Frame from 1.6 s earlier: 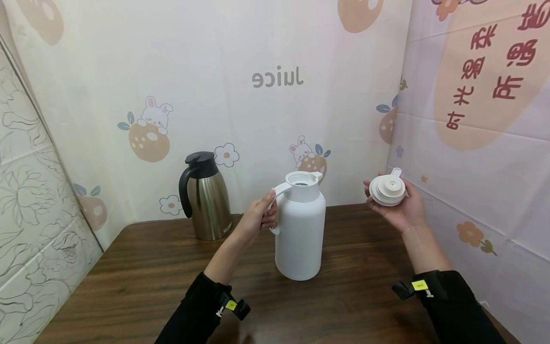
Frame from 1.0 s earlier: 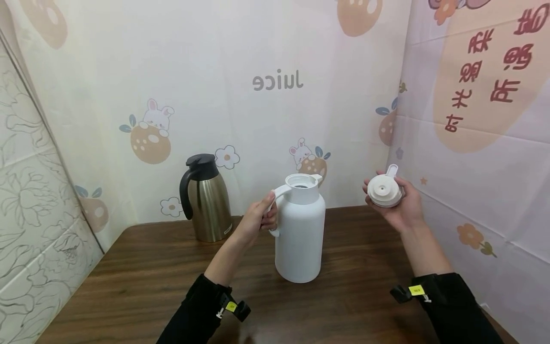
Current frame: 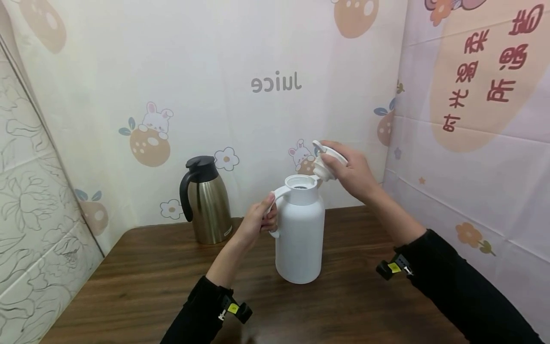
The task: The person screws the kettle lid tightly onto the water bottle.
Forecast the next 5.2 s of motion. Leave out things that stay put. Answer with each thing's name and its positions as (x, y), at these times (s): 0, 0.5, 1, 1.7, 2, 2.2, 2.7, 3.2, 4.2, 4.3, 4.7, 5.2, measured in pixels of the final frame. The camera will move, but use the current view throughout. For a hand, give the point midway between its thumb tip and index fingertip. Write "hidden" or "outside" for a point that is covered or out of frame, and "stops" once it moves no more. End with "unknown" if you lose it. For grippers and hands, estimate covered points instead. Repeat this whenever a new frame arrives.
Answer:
white kettle lid: (327, 161) (306, 170) (299, 175) (297, 178) stops
right hand: (329, 149) (302, 161) (295, 169) (293, 176) (292, 177) (291, 178) (291, 180) (290, 180) (291, 175) (290, 174) (293, 172) (290, 176)

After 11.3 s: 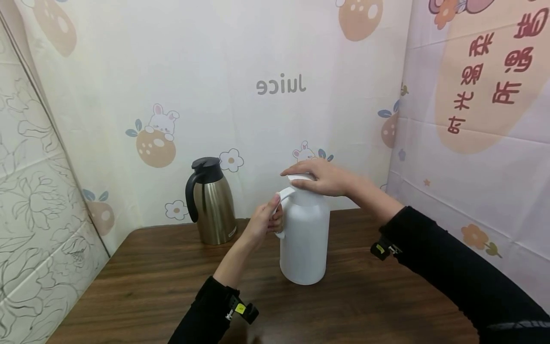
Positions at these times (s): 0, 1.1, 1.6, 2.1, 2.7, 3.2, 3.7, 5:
right hand: (295, 180) (297, 174) (297, 179) (295, 177) (296, 177) (299, 170) (295, 180) (302, 183)

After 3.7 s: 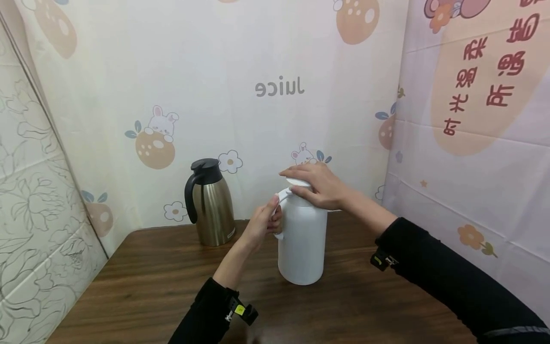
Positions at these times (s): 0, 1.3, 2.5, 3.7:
white thermos kettle: (302, 236) (301, 236) (295, 229) (259, 207)
white kettle lid: (299, 182) (298, 180) (294, 176) (256, 162)
left hand: (285, 209) (285, 212) (285, 217) (266, 197)
right hand: (294, 181) (300, 183) (314, 209) (282, 189)

